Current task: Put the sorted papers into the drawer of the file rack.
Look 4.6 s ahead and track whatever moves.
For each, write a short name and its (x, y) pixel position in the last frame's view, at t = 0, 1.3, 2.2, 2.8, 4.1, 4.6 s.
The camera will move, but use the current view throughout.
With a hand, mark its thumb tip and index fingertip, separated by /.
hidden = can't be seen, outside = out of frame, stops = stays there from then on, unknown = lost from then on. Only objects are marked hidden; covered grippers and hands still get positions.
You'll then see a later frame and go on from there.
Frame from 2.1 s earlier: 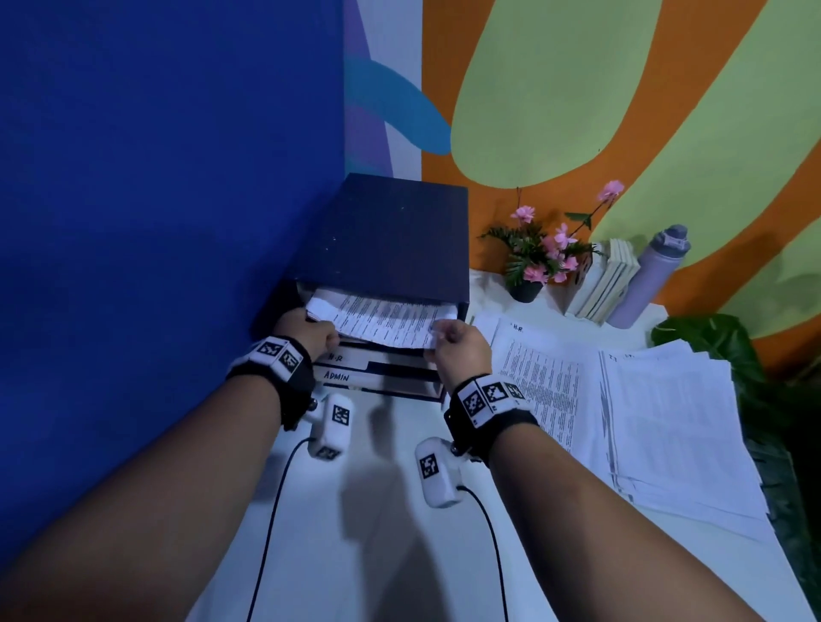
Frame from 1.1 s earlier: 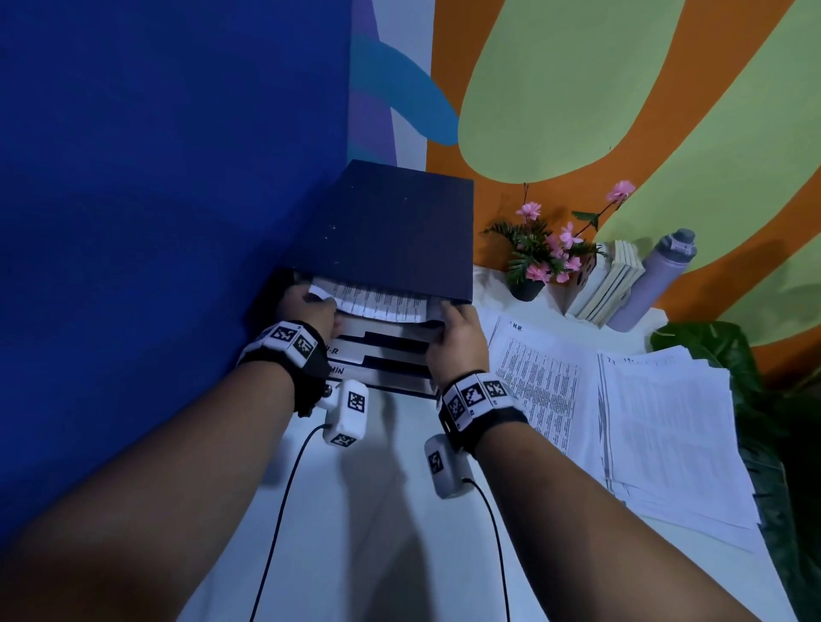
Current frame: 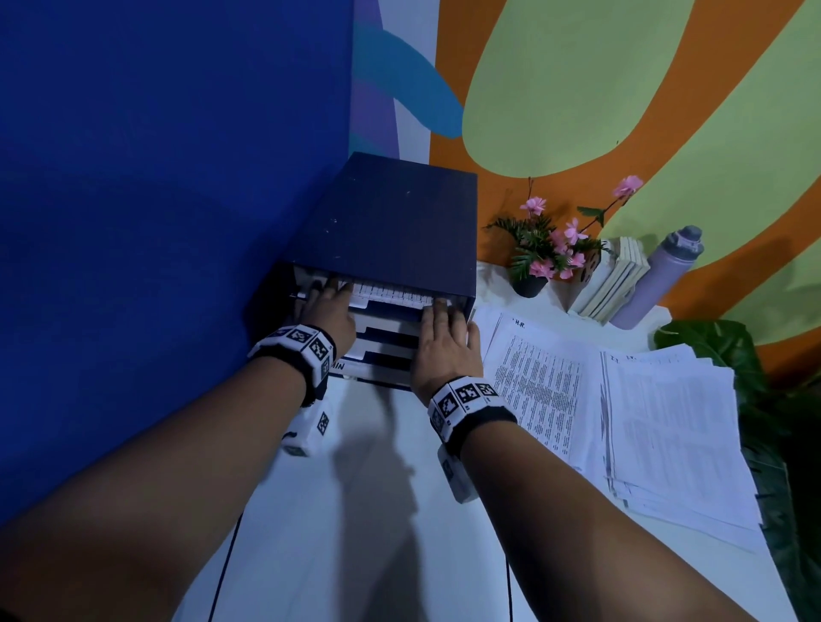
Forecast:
paper stack marked H.R.: (539, 387) (539, 387) (550, 397) (533, 438) (426, 540) (431, 492)
paper stack marked I.T.: (677, 433) (677, 433) (673, 432) (671, 468) (660, 556) (660, 556)
left hand: (343, 311)/(349, 279) (429, 394)/(423, 389) (511, 397)/(446, 397) (475, 459)/(447, 440) (345, 501)/(342, 503) (381, 478)/(349, 447)
right hand: (426, 349)/(433, 301) (562, 426)/(561, 397) (715, 484)/(746, 479) (734, 530)/(726, 513) (480, 535)/(498, 530) (497, 501)/(499, 486)

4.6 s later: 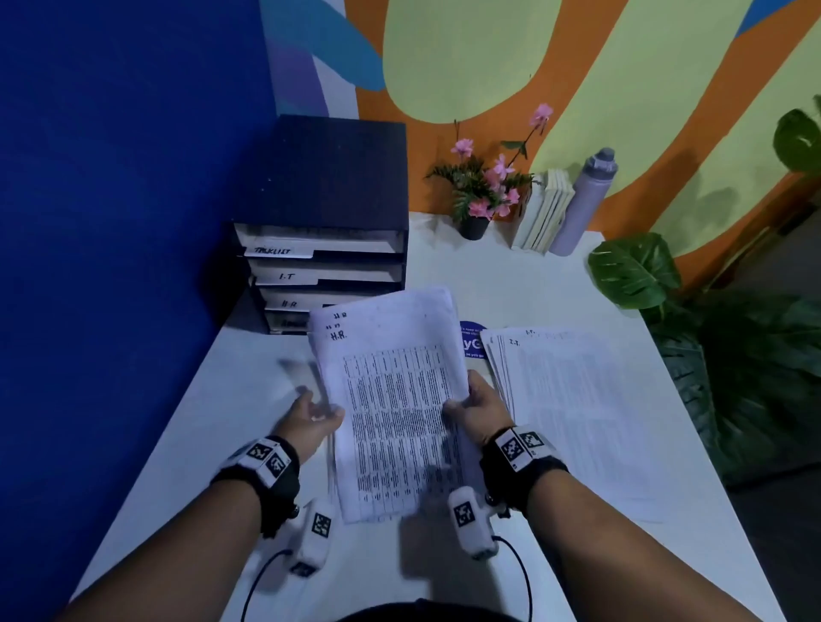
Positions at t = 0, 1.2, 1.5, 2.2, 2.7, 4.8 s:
paper stack marked H.R.: (391, 404) (408, 361) (405, 361) (406, 359) (350, 421) (340, 298)
left hand: (348, 404)/(318, 389) (358, 352)/(340, 314) (352, 320)/(337, 306) (344, 341)/(331, 320) (279, 390)/(269, 382) unknown
right hand: (451, 405)/(451, 392) (472, 355)/(475, 307) (460, 357)/(462, 329) (456, 344)/(460, 319) (406, 356)/(400, 351) (393, 331)/(389, 318)

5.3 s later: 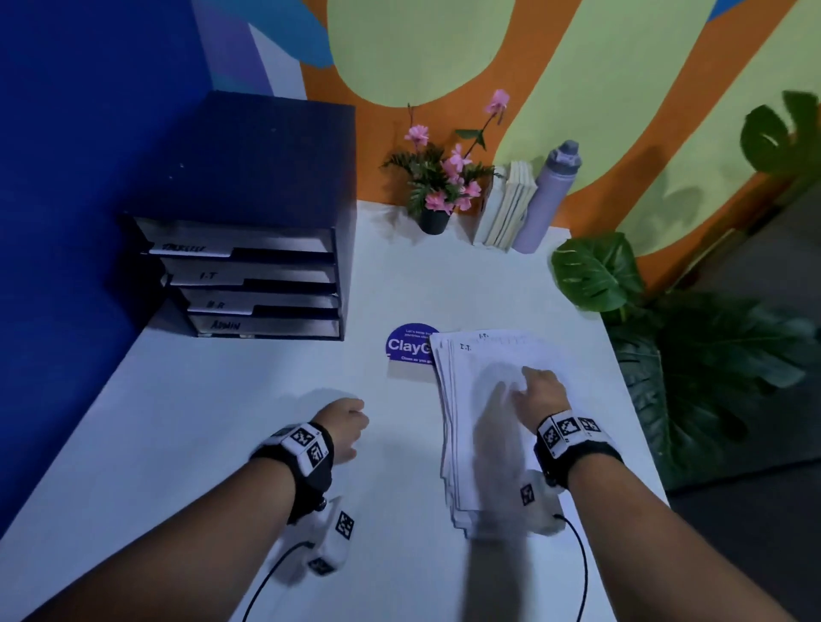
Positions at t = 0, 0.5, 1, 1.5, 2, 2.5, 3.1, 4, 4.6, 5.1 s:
paper stack marked I.T.: (504, 423) (499, 430) (461, 397) (368, 388) (341, 413) (343, 410) (341, 409) (341, 406) (260, 403) (219, 373)
left hand: (363, 419)/(364, 402) (445, 438)/(448, 434) (409, 408)/(374, 394) (301, 373)/(278, 353) (263, 336)/(267, 326) (251, 309)/(259, 310) (277, 384)/(259, 333) (284, 369)/(254, 323) (197, 354)/(187, 340) (170, 413)/(171, 398)
right hand: (515, 389)/(525, 371) (549, 425)/(560, 412) (511, 403)/(506, 381) (434, 376)/(457, 332) (425, 368)/(409, 314) (415, 412)/(422, 351) (408, 401)/(413, 362) (396, 399)/(402, 362) (334, 355)/(331, 351) (308, 319)/(325, 310)

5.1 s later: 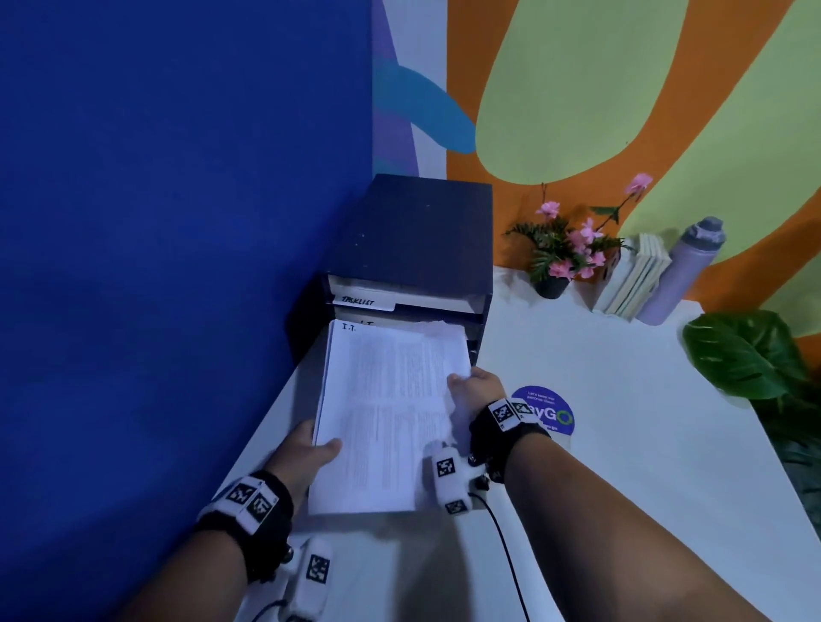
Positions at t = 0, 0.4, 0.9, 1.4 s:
paper stack marked I.T.: (389, 413) (398, 365) (408, 332) (409, 325)
left hand: (338, 442)/(336, 428) (343, 376)/(343, 358) (359, 322)/(351, 324) (377, 329)/(369, 321)
right hand: (457, 372)/(469, 366) (444, 361)/(452, 373) (452, 350)/(446, 334) (446, 346)/(444, 335)

